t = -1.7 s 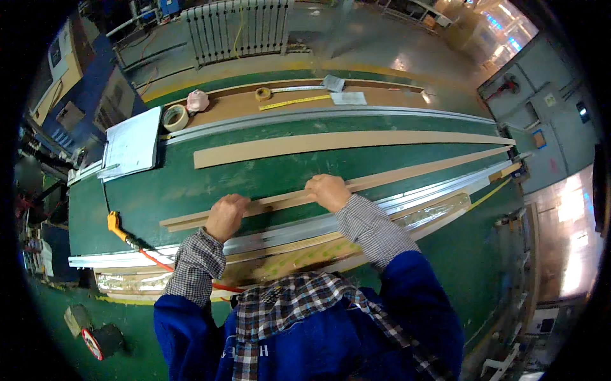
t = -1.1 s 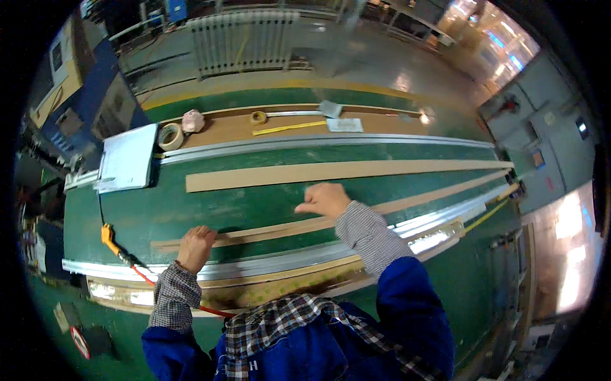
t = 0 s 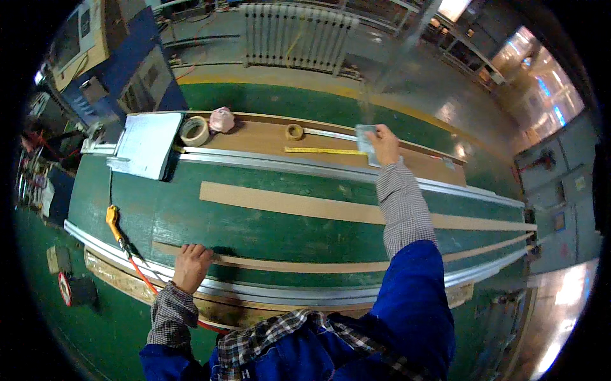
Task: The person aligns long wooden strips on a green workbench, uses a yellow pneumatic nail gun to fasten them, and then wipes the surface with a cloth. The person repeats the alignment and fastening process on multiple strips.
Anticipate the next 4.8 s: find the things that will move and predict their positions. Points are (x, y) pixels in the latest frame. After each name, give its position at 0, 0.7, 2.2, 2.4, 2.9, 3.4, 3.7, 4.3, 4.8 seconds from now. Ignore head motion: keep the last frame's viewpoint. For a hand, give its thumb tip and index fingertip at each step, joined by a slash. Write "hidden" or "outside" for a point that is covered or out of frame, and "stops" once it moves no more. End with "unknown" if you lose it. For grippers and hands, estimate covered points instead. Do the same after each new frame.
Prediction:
long tan wooden strip: (344, 268) (425, 273) (383, 280) stops
folded gray-blue sanding cloth: (366, 138) (364, 304) (344, 292) (346, 294) (330, 298) (336, 299) (293, 296) (338, 296) (328, 295)
left hand: (209, 260)/(210, 257) (292, 289)/(299, 281) (269, 283)/(276, 263) (286, 291)/(282, 267) (284, 288)/(280, 268) stops
right hand: (369, 134)/(373, 128) (341, 305)/(363, 282) (349, 296)/(358, 279) (352, 300)/(358, 280) (338, 303)/(339, 284) (338, 305)/(342, 286) (306, 304)/(299, 285) (338, 301)/(345, 282) (332, 302)/(334, 283)

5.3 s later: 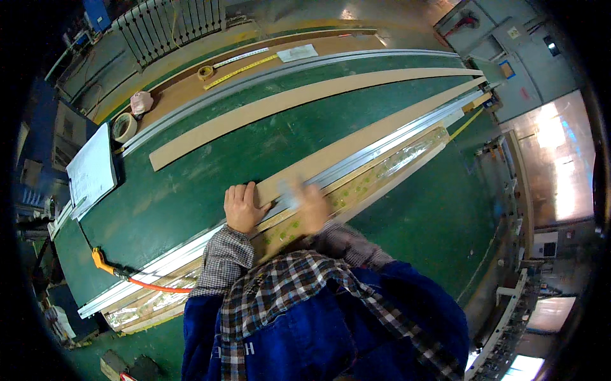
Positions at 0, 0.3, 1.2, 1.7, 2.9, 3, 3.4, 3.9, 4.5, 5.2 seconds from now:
long tan wooden strip: (354, 143) (355, 141) (371, 129) (384, 123) (387, 129) (384, 127) (380, 126) (381, 125) (374, 126) (360, 134)
folded gray-blue sanding cloth: (288, 194) (316, 182) (257, 204) (265, 193) (306, 176) (300, 175) (293, 175) (264, 191) (286, 182) (273, 189)
left hand: (264, 202)/(252, 183) (265, 204)/(252, 183) (242, 201)/(246, 183) (232, 205)/(233, 189) (247, 190)/(259, 178) (251, 180)/(254, 175) (255, 168)/(254, 184) (256, 166)/(253, 183) (256, 168)/(251, 186) (265, 166)/(263, 184)
right hand: (300, 201)/(295, 178) (329, 188)/(319, 169) (269, 204)/(256, 187) (280, 198)/(268, 174) (308, 188)/(319, 161) (305, 189)/(312, 162) (300, 193)/(301, 161) (279, 201)/(267, 179) (294, 189)/(290, 170) (283, 206)/(272, 183)

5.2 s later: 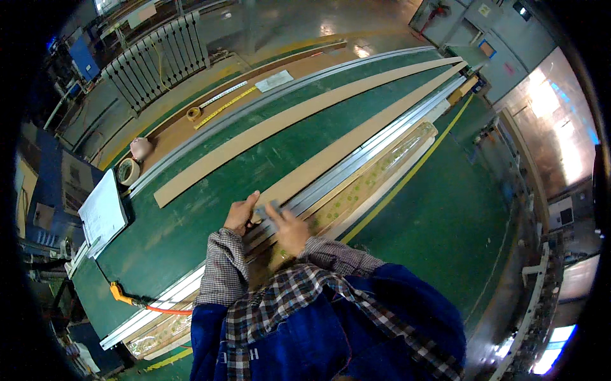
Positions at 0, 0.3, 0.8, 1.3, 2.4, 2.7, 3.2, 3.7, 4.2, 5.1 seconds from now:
folded gray-blue sanding cloth: (269, 211) (319, 174) (321, 168) (313, 169) (286, 201) (348, 149) (345, 154) (350, 151) (350, 153) (269, 218)
right hand: (282, 227)/(267, 206) (325, 188)/(319, 169) (328, 184)/(322, 165) (319, 182)/(317, 162) (302, 205)/(292, 187) (351, 157)/(352, 144) (349, 159)/(348, 149) (352, 166)/(348, 146) (353, 157)/(353, 145) (286, 227)/(267, 210)

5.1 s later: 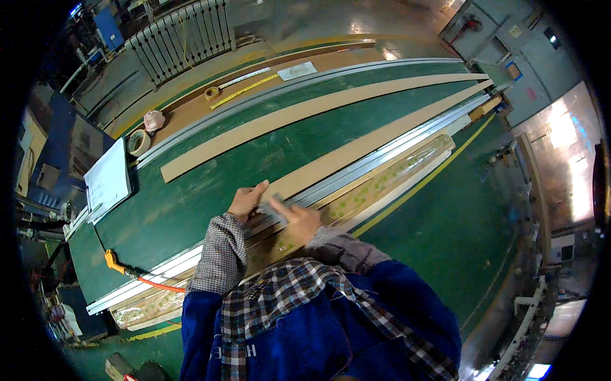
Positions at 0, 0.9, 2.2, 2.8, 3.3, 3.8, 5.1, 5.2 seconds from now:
long tan wooden strip: (356, 150) (356, 150) (374, 142) (397, 129) (391, 131) (385, 133) (370, 145) (369, 144)
folded gray-blue sanding cloth: (274, 207) (271, 211) (364, 154) (356, 151) (319, 173) (290, 194) (348, 155) (328, 148)
left hand: (265, 181)/(265, 196) (269, 182)/(265, 198) (261, 186)/(259, 199) (261, 180)/(255, 198) (259, 179)/(250, 197) (259, 182)/(250, 200) (274, 186)/(269, 200) (277, 186)/(270, 195)
right hand: (289, 218)/(273, 198) (290, 218)/(275, 199) (352, 163)/(355, 160) (345, 160)/(348, 149) (325, 190)/(318, 167) (305, 210)/(294, 186) (346, 163)/(351, 145) (331, 155)/(336, 136)

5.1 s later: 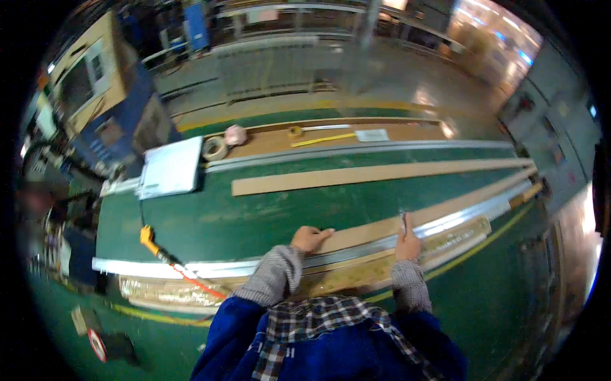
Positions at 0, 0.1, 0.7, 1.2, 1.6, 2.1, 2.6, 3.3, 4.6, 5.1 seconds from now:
long tan wooden strip: (420, 217) (420, 216) (436, 210) stops
folded gray-blue sanding cloth: (403, 222) (388, 212) (327, 169) (322, 162) stops
yellow air gun with orange hose: (148, 238) (148, 238) (148, 237) (150, 234) hidden hidden hidden (346, 293) (353, 304) (385, 310)
left hand: (334, 231)/(323, 242) (337, 232)/(325, 239) (173, 249)/(171, 234) (162, 248)/(160, 237) (144, 255)/(143, 243) (233, 277)/(237, 260) (316, 284)/(316, 275) (303, 285)/(304, 277) (342, 301)/(328, 310) (365, 298)/(366, 290)
right hand: (399, 229)/(407, 214) (389, 219)/(397, 203) (333, 177)/(337, 158) (269, 225)/(268, 212) (226, 276)/(218, 266) (260, 281)/(251, 267) (338, 296)/(331, 280) (362, 307)/(364, 301) (363, 318)/(360, 313) (394, 339)/(390, 315)

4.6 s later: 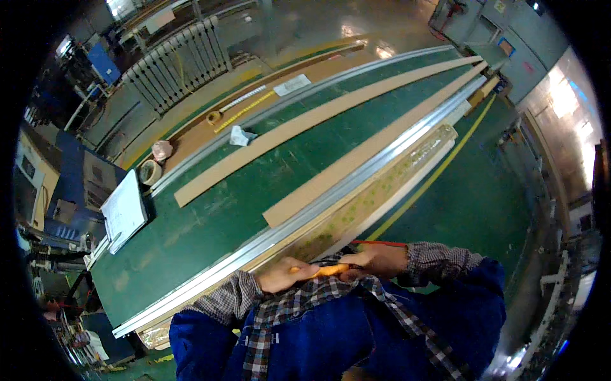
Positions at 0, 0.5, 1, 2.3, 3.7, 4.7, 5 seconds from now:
long tan wooden strip: (361, 155) (361, 155) (361, 155) (384, 147) (432, 119) (396, 141) (382, 149)
yellow air gun with orange hose: (323, 271) (353, 270) (377, 282) (423, 249) (424, 231) (410, 267) (413, 254)
left hand: (317, 268)/(310, 280) (337, 258)/(336, 248) (276, 173)/(267, 161) (300, 231)/(305, 207) (347, 159)/(344, 146) unknown
right hand: (346, 277)/(343, 271) (387, 288)/(372, 266) (392, 313)/(396, 286) (416, 280)/(428, 261) (420, 257)/(428, 240) (412, 296)/(415, 275) (410, 284)/(415, 265)

